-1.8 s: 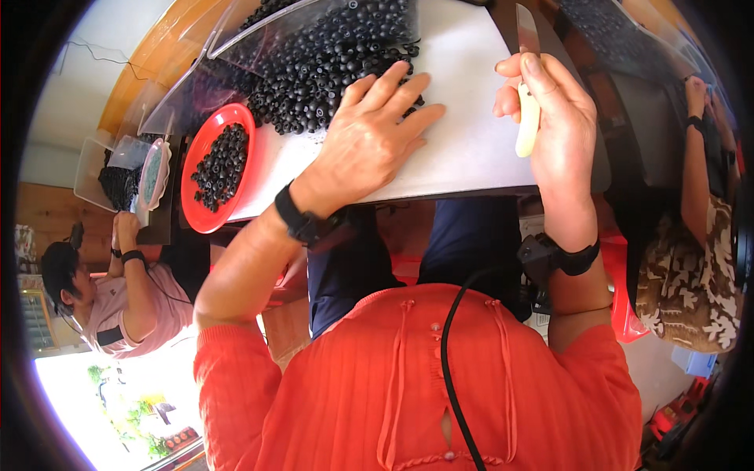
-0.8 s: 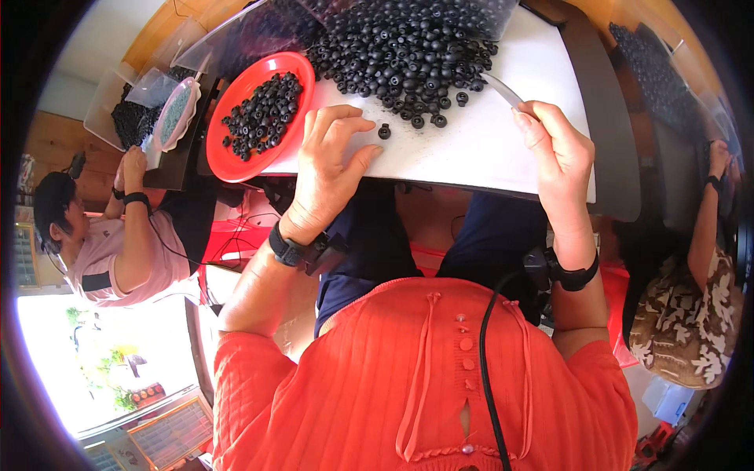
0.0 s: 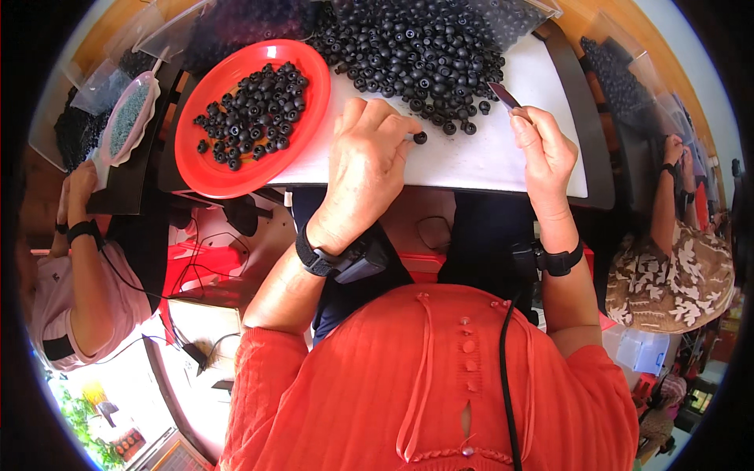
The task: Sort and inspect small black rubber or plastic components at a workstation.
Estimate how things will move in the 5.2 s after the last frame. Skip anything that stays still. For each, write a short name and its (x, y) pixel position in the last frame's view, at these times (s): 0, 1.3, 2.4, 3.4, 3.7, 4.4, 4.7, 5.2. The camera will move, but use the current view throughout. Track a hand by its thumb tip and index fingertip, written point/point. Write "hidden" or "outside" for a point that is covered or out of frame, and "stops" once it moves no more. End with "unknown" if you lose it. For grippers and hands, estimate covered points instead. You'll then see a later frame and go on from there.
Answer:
small knife with pale handle: (515, 107) (503, 126) (460, 127) (493, 112) (489, 121) (470, 127) (469, 128) (492, 113)
small black rubber cap: (419, 138) (417, 127) (448, 136) (435, 125) (448, 129) (445, 130) (445, 131) (437, 125)
left hand: (404, 144)/(418, 130) (410, 133)/(415, 119) (434, 134)/(443, 132) (427, 126)/(438, 113) (442, 129)/(451, 116) (435, 129)/(450, 109) (434, 130)/(450, 108) (426, 128)/(443, 108)
right hand: (515, 119)/(516, 114) (503, 129)/(509, 131) (451, 146)/(458, 124) (493, 125)/(493, 115) (485, 129)/(489, 134) (472, 129)/(487, 143) (471, 130)/(487, 146) (498, 118)/(491, 132)

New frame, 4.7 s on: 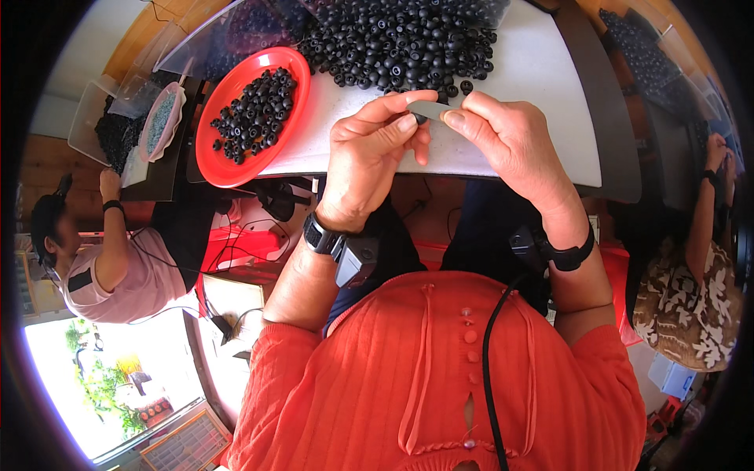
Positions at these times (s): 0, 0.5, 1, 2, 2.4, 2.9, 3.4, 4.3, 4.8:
small knife with pale handle: (448, 113) (472, 95) (523, 77) (529, 76) (452, 103) (448, 102) (447, 105) (446, 106) (474, 98)
small black rubber cap: (419, 118) (407, 112) (238, 106) hidden hidden hidden hidden hidden hidden
small black rubber cap: (423, 112) (423, 112) (423, 112) (397, 120) (398, 111) (413, 107) (414, 109) (412, 108) (304, 82)
left hand: (407, 118)/(424, 94) (394, 116)/(412, 95) (246, 102)/(242, 82) (388, 127)/(396, 112) (399, 121)/(404, 104) (401, 107)/(414, 93) (402, 107)/(420, 90) (399, 106)/(420, 93) (308, 92)/(311, 69)
right hand: (446, 115)/(473, 130) (475, 99)/(477, 115) (523, 79)/(507, 84) (529, 87)/(528, 74) (457, 102)/(467, 107) (446, 103)/(467, 117) (445, 107)/(467, 118) (449, 107)/(467, 119) (480, 99)/(479, 105)

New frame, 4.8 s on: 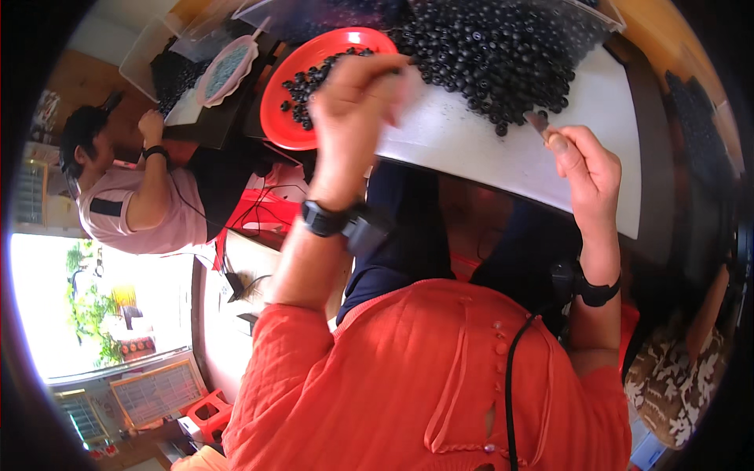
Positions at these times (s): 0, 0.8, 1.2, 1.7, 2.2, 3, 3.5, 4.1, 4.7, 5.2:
small knife with pale handle: (547, 133) (564, 122) (554, 129) (546, 132) (535, 137) (526, 132) (523, 133) (544, 134) (540, 129) (528, 133)
small black rubber cap: (501, 128) (501, 128) (501, 128) (480, 127) (482, 126) (501, 129) (497, 126) (420, 97) hidden hidden
left hand: (394, 83)/(402, 62) (490, 135)/(495, 125) (467, 135)/(467, 125) (467, 134)/(463, 115) (466, 129)/(471, 117) (484, 124)/(496, 114) (480, 123)/(500, 109) (408, 105)/(425, 85) (472, 136)/(482, 120) (477, 133)/(489, 120)
right hand: (553, 135)/(549, 140) (572, 131)/(563, 134) (560, 136)/(555, 138) (554, 137)/(553, 140) (538, 140)/(546, 146) (527, 134)/(539, 148) (526, 137)/(538, 148) (549, 139)/(551, 144) (545, 137)/(549, 140) (534, 136)/(543, 148)

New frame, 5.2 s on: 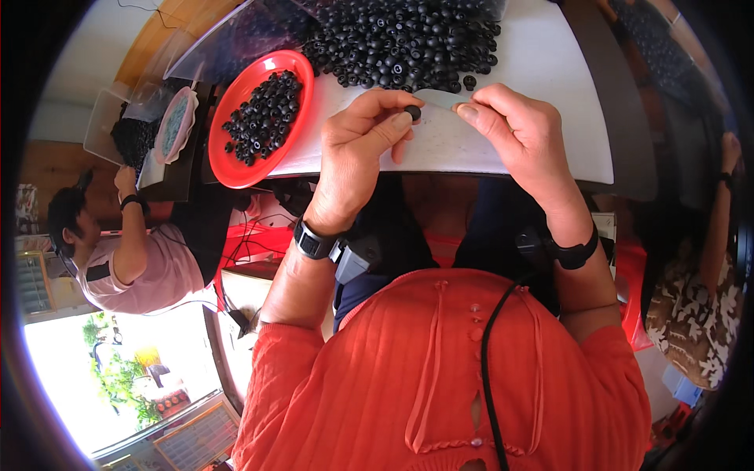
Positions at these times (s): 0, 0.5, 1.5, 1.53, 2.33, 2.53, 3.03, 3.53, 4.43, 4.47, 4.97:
small knife with pale handle: (457, 104) (453, 105) (465, 99) (463, 100) (514, 72) (525, 73) (472, 91) (462, 96) (454, 107) stops
small black rubber cap: hidden hidden hidden hidden hidden hidden (403, 105) (408, 99) (422, 114) (423, 110) (424, 107)
left hand: (405, 120)/(414, 104) (403, 109)/(417, 95) (401, 108)/(421, 90) (399, 108)/(419, 89) (361, 110)/(356, 95) (400, 102)/(401, 85) (397, 116)/(401, 99) (404, 109)/(403, 95) (408, 107)/(422, 93) (408, 108)/(423, 94) (411, 109)/(429, 92)
right hand: (462, 105)/(479, 115) (458, 107)/(477, 117) (462, 111)/(479, 118) (464, 107)/(481, 114) (511, 84)/(516, 77) (527, 84)/(523, 67) (479, 97)/(483, 95) (469, 99)/(477, 102) (457, 103)/(482, 112) (456, 103)/(481, 112) (453, 104)/(476, 113)

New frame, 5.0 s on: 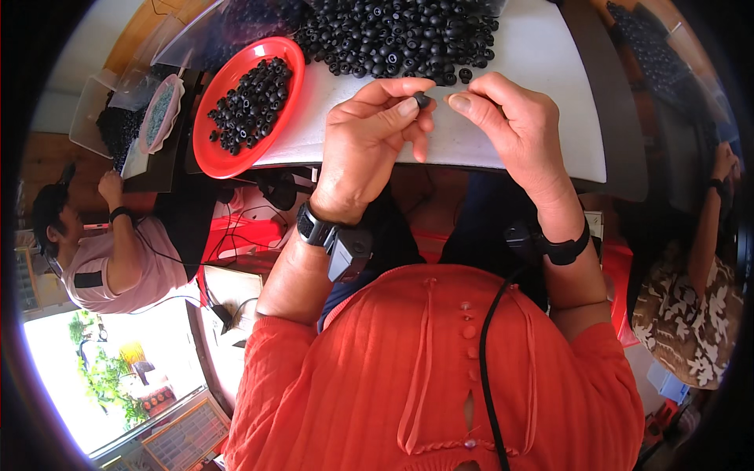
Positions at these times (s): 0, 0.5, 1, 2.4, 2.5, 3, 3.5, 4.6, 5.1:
small black rubber cap: hidden hidden hidden hidden hidden (377, 84) (381, 85) (428, 107) (427, 107)
left hand: (408, 99)/(427, 84) (407, 102)/(431, 84) (407, 100)/(431, 84) (275, 100)/(268, 89) (296, 95)/(290, 86) (376, 87)/(380, 75) (382, 94)/(369, 86) (416, 105)/(429, 93) (416, 105)/(435, 85)

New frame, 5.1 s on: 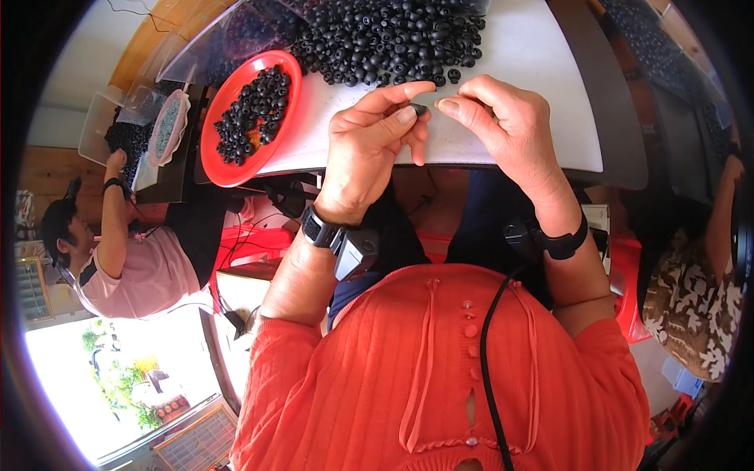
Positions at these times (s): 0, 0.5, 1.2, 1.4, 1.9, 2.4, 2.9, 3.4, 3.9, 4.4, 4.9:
small knife with pale handle: (439, 102) (440, 110) (443, 116) (464, 102) (456, 99) (454, 103) (440, 103) stops
small black rubber cap: (418, 110) (413, 104) (424, 104) (391, 85) hidden hidden hidden hidden hidden hidden hidden
small black rubber cap: hidden hidden hidden hidden (387, 90) (379, 99) (408, 118) stops
left hand: (407, 108)/(424, 88) (403, 105)/(421, 87) (413, 105)/(431, 89) (371, 96)/(384, 76) (358, 108)/(360, 92) (377, 105)/(380, 91) (399, 122)/(410, 109) (399, 112)/(415, 95) stops
right hand: (443, 102)/(467, 108) (441, 112)/(468, 114) (454, 110)/(469, 113) (462, 102)/(475, 106) (457, 101)/(472, 102) (452, 101)/(470, 103) (440, 103)/(464, 107) stops

